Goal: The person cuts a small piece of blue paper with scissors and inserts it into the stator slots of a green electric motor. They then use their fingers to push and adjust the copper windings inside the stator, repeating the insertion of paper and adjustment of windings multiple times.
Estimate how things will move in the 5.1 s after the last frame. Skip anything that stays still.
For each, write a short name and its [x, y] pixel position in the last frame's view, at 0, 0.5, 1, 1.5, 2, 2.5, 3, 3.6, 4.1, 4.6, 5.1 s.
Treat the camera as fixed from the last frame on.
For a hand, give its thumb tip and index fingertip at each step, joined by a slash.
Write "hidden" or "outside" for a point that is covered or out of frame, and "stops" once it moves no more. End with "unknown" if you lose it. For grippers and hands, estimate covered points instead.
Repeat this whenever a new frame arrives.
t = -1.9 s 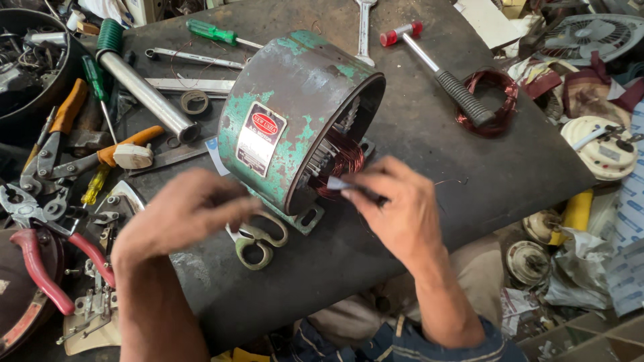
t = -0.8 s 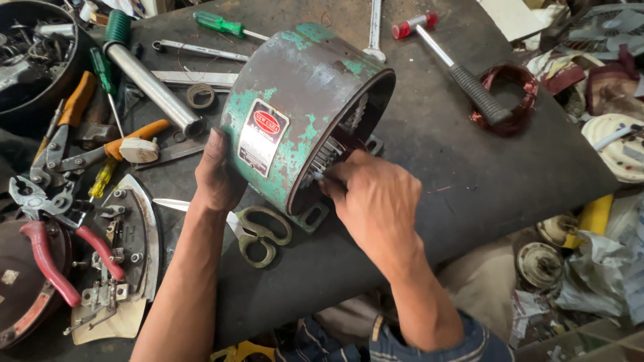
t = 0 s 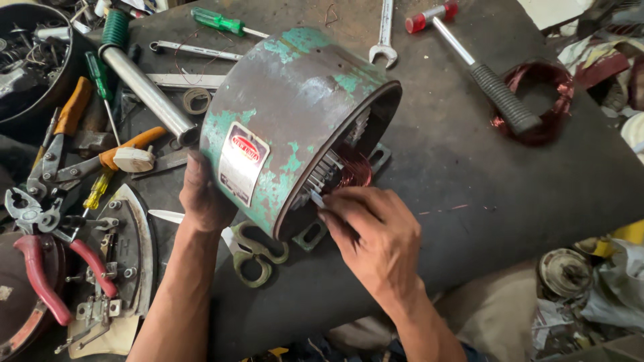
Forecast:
green electric motor stator housing: [300, 129] [284, 141] [275, 141] [277, 144] [273, 144] [280, 118] [280, 90] [283, 70] [294, 79] [314, 88] [312, 92]
small blue paper strip: [317, 199] [311, 207] [303, 204] [301, 204] [300, 205] hidden hidden hidden hidden hidden hidden
copper stator winding: [351, 169] [351, 169] [351, 169] [351, 169] [351, 169] [351, 169] [351, 169] [351, 169] [335, 150] [329, 151] [332, 155]
left hand: [189, 158]/[233, 130] [155, 180]/[203, 145] [140, 180]/[183, 141] [143, 186]/[185, 141] [133, 189]/[176, 145] [164, 151]/[199, 115] [182, 122]/[217, 95] [184, 100]/[221, 74] [195, 102]/[230, 78] [210, 117]/[246, 91] [196, 108]/[235, 75]
right hand: [323, 211]/[329, 200] [314, 222]/[320, 209] [311, 219]/[313, 207] [309, 213]/[310, 207] [303, 214]/[308, 207] [307, 197]/[311, 188] [303, 173]/[309, 166] [305, 167]/[314, 154] [313, 171]/[327, 154] [330, 181]/[343, 173] [320, 179]/[334, 175]

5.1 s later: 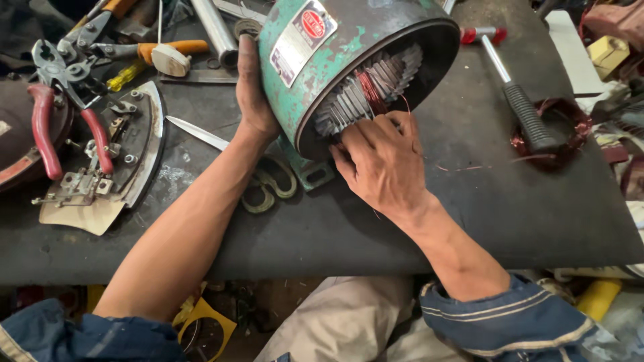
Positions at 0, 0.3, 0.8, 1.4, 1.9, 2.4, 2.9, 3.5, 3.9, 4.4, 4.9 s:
green electric motor stator housing: [352, 68] [350, 72] [353, 69] [357, 71] [366, 69] [376, 70] [382, 70] [387, 70] [378, 71] [371, 72] [370, 71]
copper stator winding: [371, 98] [374, 99] [373, 102] [363, 110] [348, 147] [356, 147] [362, 142] [378, 135] stops
left hand: [240, 45]/[285, 31] [236, 47]/[281, 32] [277, 31]/[304, 30] [320, 38]/[346, 28] [333, 35]/[361, 31] [339, 28]/[369, 30] [348, 34]/[376, 34] [351, 36]/[379, 37] [344, 32]/[370, 33] [339, 26]/[366, 27] [337, 26]/[365, 25]
right hand: [334, 149]/[350, 147] [333, 154]/[348, 152] [343, 160]/[348, 145] [346, 164]/[352, 133] [369, 110]/[369, 98] [384, 103]/[384, 90] [394, 104]/[385, 86] [424, 119]/[414, 104] [410, 108]/[408, 96] [409, 112]/[404, 104] [412, 106]/[413, 94]

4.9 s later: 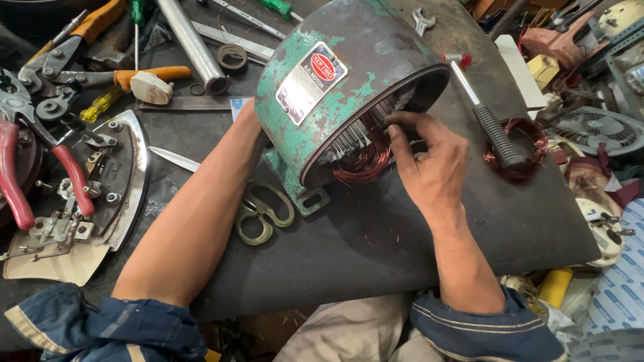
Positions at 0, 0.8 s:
right hand: [394, 127]/[395, 115] [390, 138]/[389, 131]

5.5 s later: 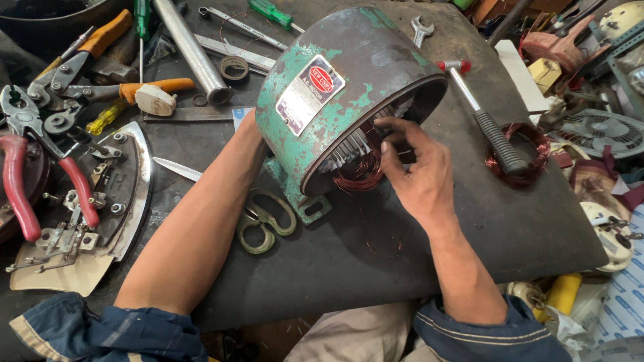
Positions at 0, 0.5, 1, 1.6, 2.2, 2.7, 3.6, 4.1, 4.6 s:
right hand: [387, 145]/[381, 121] [388, 145]/[388, 120] [388, 145]/[385, 120] [391, 144]/[391, 133] [390, 148]/[391, 137] [397, 167]/[403, 160] [388, 155]/[385, 147] [391, 161]/[389, 156] [408, 159]/[407, 142]

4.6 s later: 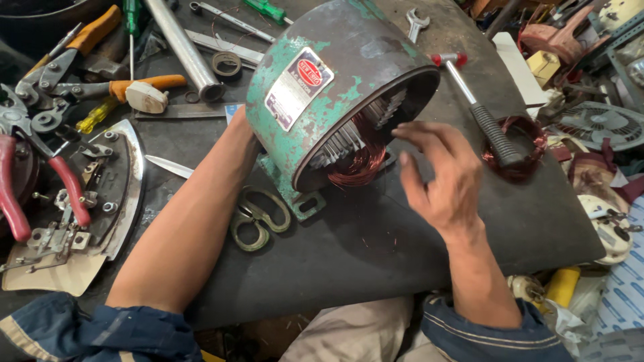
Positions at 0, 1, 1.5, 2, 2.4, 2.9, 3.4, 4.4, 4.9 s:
green electric motor stator housing: [339, 93] [340, 100] [338, 100] [335, 98] [338, 99] [347, 96] [354, 97] [321, 100] [323, 100]
copper stator winding: [361, 162] [357, 159] [353, 159] [358, 159] [369, 152] [372, 150] [369, 153] [348, 159] [353, 160]
left hand: [301, 56]/[327, 55] [301, 59]/[322, 50] [294, 61]/[314, 51] [290, 59]/[311, 50] [302, 64]/[322, 55] [317, 67]/[339, 60] [316, 66]/[337, 58] [279, 82]/[294, 70] [276, 117]/[290, 89]
right hand: [404, 154]/[402, 137] [352, 188]/[350, 172] [352, 182]/[358, 169] [363, 162]/[366, 149] [362, 129]/[372, 108] [365, 141]/[387, 103] [390, 183]/[402, 113] [292, 233]/[308, 179] [388, 167]/[395, 120]

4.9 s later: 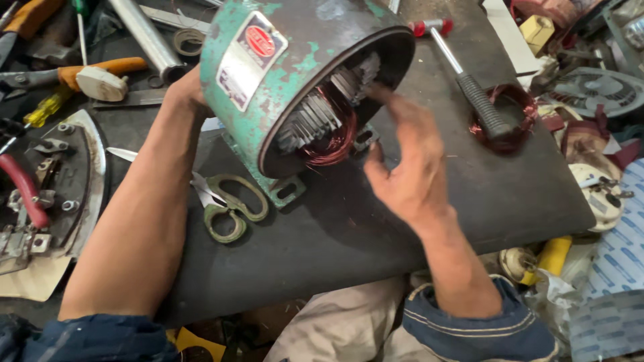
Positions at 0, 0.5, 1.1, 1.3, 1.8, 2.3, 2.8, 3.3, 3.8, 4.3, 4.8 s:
green electric motor stator housing: [305, 78] [330, 72] [332, 73] [331, 68] [317, 92] [306, 98] [314, 89] [310, 95] [308, 94] hidden hidden
copper stator winding: [334, 141] [349, 138] [354, 132] [354, 129] [358, 151] [355, 154] [356, 154] [353, 148] stops
left hand: [256, 99]/[269, 69] [282, 84]/[292, 55] [308, 43]/[335, 24] [308, 43]/[332, 23] [291, 65]/[316, 45] [270, 62]/[294, 43] [278, 67]/[303, 50] [280, 61]/[306, 46] [279, 63]/[300, 43] unknown
right hand: [373, 147]/[375, 95] [348, 121]/[361, 84] [348, 111]/[369, 65] [349, 108]/[367, 66] [347, 121]/[371, 82] [347, 125]/[362, 91] [343, 132]/[363, 99] [345, 124]/[362, 93] [344, 127]/[361, 91] [339, 129]/[357, 89] [338, 124]/[355, 90]

